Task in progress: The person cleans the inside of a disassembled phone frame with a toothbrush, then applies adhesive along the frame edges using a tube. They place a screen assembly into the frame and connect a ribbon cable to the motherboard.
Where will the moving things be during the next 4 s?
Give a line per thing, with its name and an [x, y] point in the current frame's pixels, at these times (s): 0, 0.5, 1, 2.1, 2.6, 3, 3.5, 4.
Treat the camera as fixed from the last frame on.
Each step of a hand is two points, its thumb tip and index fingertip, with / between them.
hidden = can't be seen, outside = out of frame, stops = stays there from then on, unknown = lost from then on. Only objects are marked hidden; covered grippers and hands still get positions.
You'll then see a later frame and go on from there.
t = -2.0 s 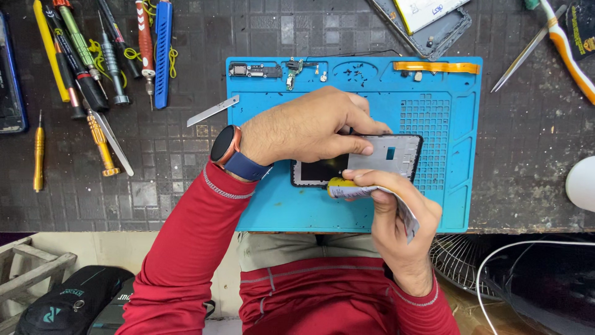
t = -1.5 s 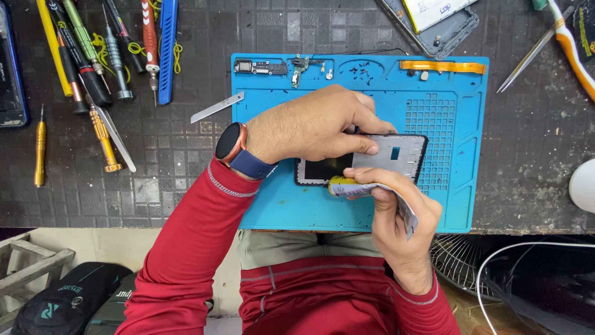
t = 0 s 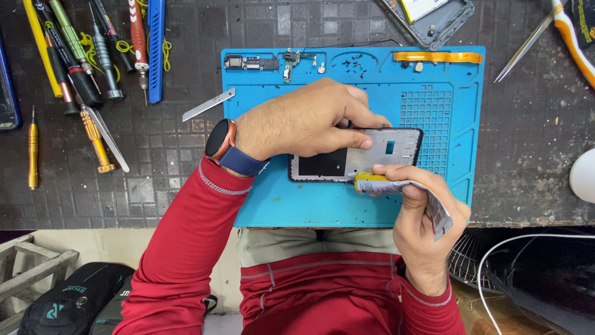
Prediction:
adhesive tube with yellow neck: [409, 187] [416, 187] [425, 189] [445, 190] [451, 190] [456, 192] [464, 191] [473, 193]
right hand: [407, 179]/[396, 171] [414, 180]/[403, 170] [426, 180]/[412, 175] [447, 188]/[430, 177] [455, 187]/[437, 176] [460, 189]/[442, 178] [472, 189]/[454, 179] [481, 188]/[463, 179]

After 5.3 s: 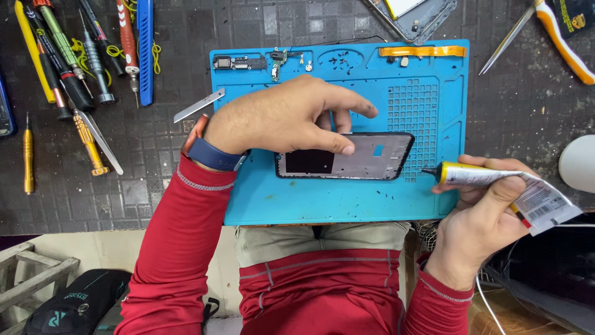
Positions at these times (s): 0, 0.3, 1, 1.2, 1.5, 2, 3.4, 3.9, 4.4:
phone frame with grey inner plate: [344, 155] [340, 151] [290, 68] [281, 58] [297, 69] [314, 96] [322, 109] stops
adhesive tube with yellow neck: [502, 184] [504, 183] [507, 179] [506, 175] [529, 174] [457, 203] [372, 176] [370, 177] [379, 176]
left hand: [348, 152]/[373, 114] [310, 142]/[345, 94] [238, 15]/outside outside [263, 26]/outside [328, 68]/[336, 50] [339, 81]/[341, 54] stops
right hand: [514, 183]/[492, 168] [514, 179]/[490, 166] [520, 168]/[493, 159] [517, 163]/[489, 156] [543, 168]/[516, 155] [439, 207]/[436, 184] [363, 169]/[352, 160] [366, 168]/[354, 161] [375, 167]/[365, 159]

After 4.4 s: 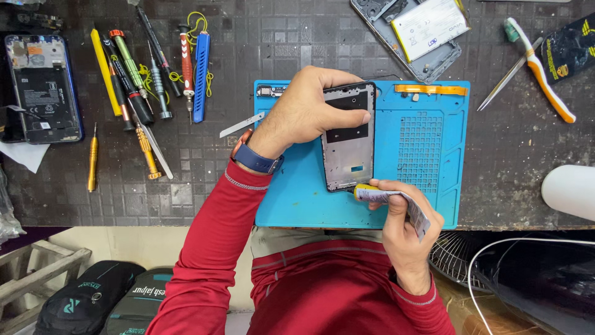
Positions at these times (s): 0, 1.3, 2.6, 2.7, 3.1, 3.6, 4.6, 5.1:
phone frame with grey inner plate: [349, 138] [349, 138] [358, 134] [354, 125] [324, 114] [286, 101] [330, 146] [336, 145]
adhesive tube with yellow neck: [394, 197] [416, 198] [450, 201] [451, 201] [447, 201] [479, 215] [465, 307] [459, 284]
left hand: [366, 119]/[368, 96] [365, 120]/[367, 98] [353, 120]/[352, 67] [351, 113]/[350, 63] [318, 84]/[329, 43] [285, 71]/[293, 38] [356, 138]/[363, 107] [307, 167]/[323, 129]
right hand: [392, 190]/[382, 182] [415, 188]/[406, 180] [454, 194]/[437, 182] [454, 194]/[438, 183] [448, 196]/[436, 181] [491, 210]/[470, 210] [463, 303]/[466, 298] [455, 282]/[456, 277]

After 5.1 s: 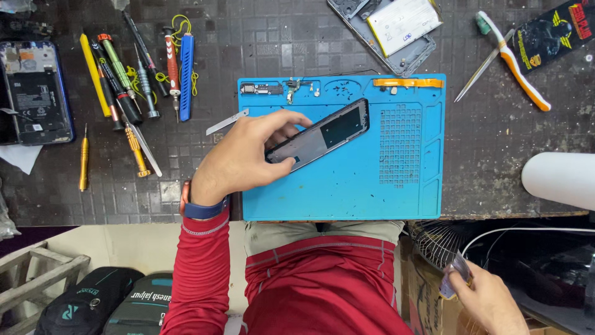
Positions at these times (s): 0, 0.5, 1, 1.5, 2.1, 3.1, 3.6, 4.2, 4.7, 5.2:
phone frame with grey inner plate: [318, 139] [336, 144] [340, 141] stops
adhesive tube with yellow neck: [456, 274] [448, 263] [358, 181] [348, 174] [343, 178] [357, 174] [370, 170] [380, 167] [390, 164] [400, 162]
left hand: [291, 162]/[305, 124] [303, 159]/[308, 131] [308, 155]/[311, 127] stops
right hand: [451, 273]/[452, 269] [437, 254]/[425, 245] [346, 177]/[340, 166] [338, 171]/[331, 162] [333, 174]/[330, 164] [353, 167]/[347, 157] [364, 163]/[362, 154] [379, 158]/[375, 152] [388, 156]/[385, 150] [400, 152]/[396, 147]

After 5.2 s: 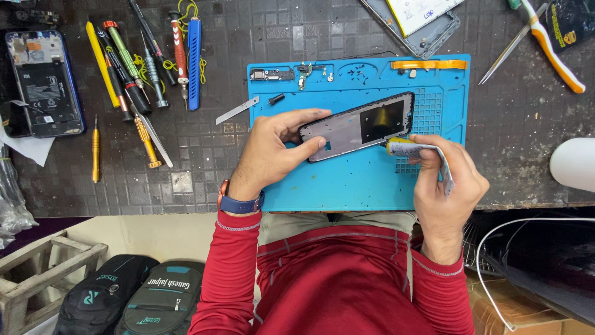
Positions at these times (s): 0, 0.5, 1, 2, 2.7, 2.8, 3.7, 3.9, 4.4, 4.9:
phone frame with grey inner plate: [357, 128] [356, 128] [356, 127] [356, 127] [356, 127] [356, 127] [358, 126] [341, 134] [292, 121] [302, 131]
adhesive tube with yellow neck: [423, 152] [434, 148] [441, 148] [447, 147] [447, 147] [447, 148] [486, 164] [498, 170] [568, 198] [454, 165]
left hand: [322, 142]/[327, 113] [323, 142]/[326, 112] [322, 142]/[325, 112] [322, 142]/[325, 112] [322, 141]/[326, 111] [321, 141]/[326, 112] [322, 139]/[325, 110] [308, 128]/[286, 86] [264, 108]/[259, 94] [290, 106]/[286, 94]
right hand: [424, 141]/[419, 136] [436, 137]/[430, 136] [445, 137]/[440, 136] [455, 142]/[449, 135] [454, 141]/[448, 134] [453, 142]/[448, 136] [485, 158]/[485, 146] [504, 164]/[491, 153] [587, 211]/[564, 198] [437, 158]/[423, 150]

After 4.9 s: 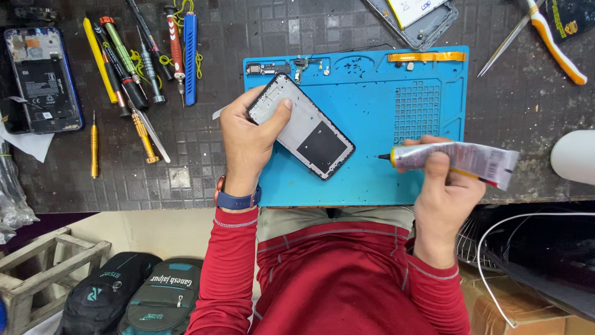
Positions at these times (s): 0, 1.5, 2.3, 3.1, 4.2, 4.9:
adhesive tube with yellow neck: [454, 158] [402, 147] [402, 148] [400, 148] [396, 150] [395, 152]
right hand: [436, 151]/[422, 145] [392, 141]/[389, 131] [394, 141]/[390, 132] [395, 140]/[389, 133] [390, 142]/[383, 138] [386, 145]/[381, 138]

